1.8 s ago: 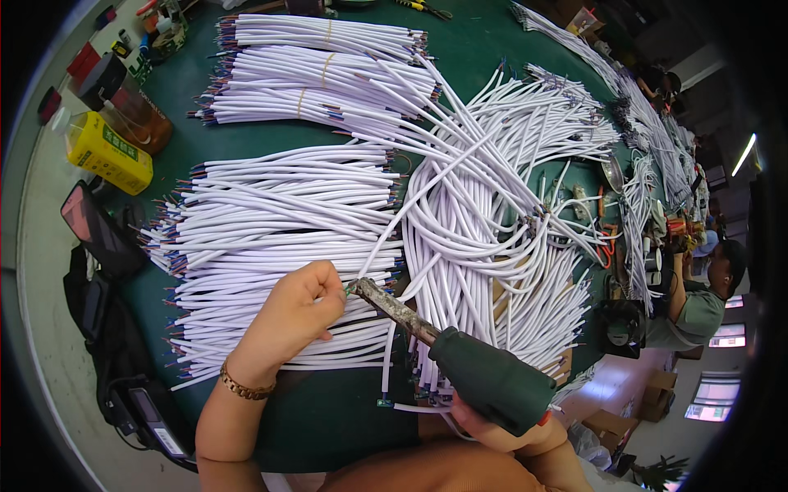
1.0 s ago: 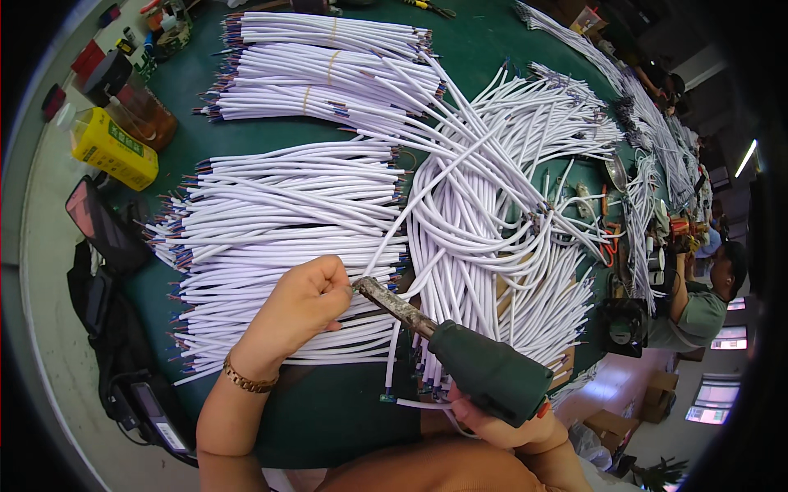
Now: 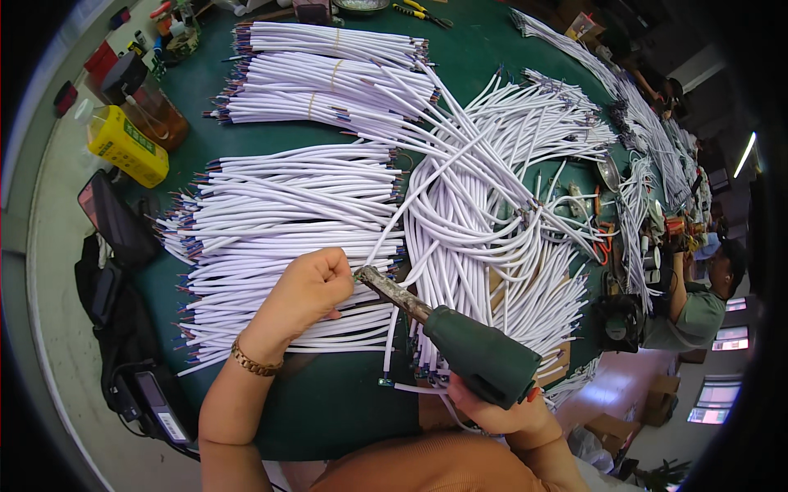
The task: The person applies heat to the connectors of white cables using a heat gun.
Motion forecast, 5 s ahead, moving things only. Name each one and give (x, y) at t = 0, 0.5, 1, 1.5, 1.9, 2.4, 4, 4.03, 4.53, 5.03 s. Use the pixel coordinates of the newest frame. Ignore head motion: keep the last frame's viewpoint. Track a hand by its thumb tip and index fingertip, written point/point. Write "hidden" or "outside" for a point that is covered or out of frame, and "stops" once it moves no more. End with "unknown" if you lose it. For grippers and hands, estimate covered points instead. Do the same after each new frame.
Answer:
green soldering heat gun: (473, 349) (467, 351) (538, 357) (535, 347) (573, 345) (618, 325) (551, 308) (549, 308) (569, 310) (582, 367)
white cable with green connector: (412, 194) (413, 197) (415, 196) (410, 192) (427, 186) hidden (506, 335) (506, 336) (514, 339) (527, 338)
left hand: (352, 282)/(345, 288) (350, 281)/(347, 289) (350, 280)/(345, 287) (353, 273)/(346, 280) (358, 272)/(355, 271) (463, 304)/(454, 297) (448, 314)/(461, 311) (446, 314)/(462, 312) (446, 317)/(467, 313) (453, 316)/(467, 309)
right hand: (453, 393)/(454, 373) (449, 396)/(449, 359) (486, 402)/(496, 356) (492, 397)/(495, 353) (529, 393)/(530, 348) (576, 357)/(588, 318) (520, 347)/(516, 313) (518, 348)/(513, 313) (543, 348)/(540, 312) (552, 398)/(549, 366)

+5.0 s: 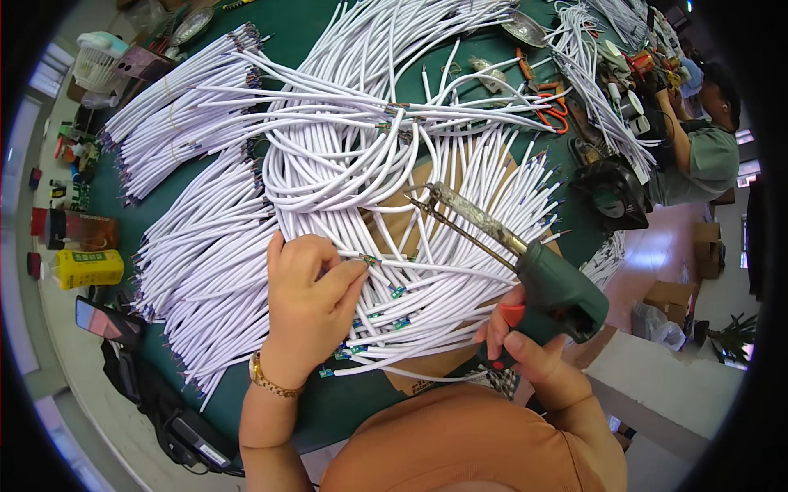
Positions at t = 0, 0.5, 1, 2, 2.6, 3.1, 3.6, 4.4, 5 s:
green soldering heat gun: (550, 285) (509, 344) (508, 350) (520, 359) (521, 272) (465, 224) (463, 228) (527, 285) (522, 314)
white cable with green connector: (458, 271) (458, 271) (450, 272) (446, 275) (446, 269) (443, 275) (442, 277) (454, 263) (465, 268)
right hand: (510, 342)/(505, 294) (484, 365)/(473, 349) (477, 368)/(472, 357) (481, 364)/(479, 361) (476, 333)/(472, 288) (431, 287)/(424, 248) (430, 291)/(421, 252) (498, 345)/(487, 309) (488, 360)/(492, 360)

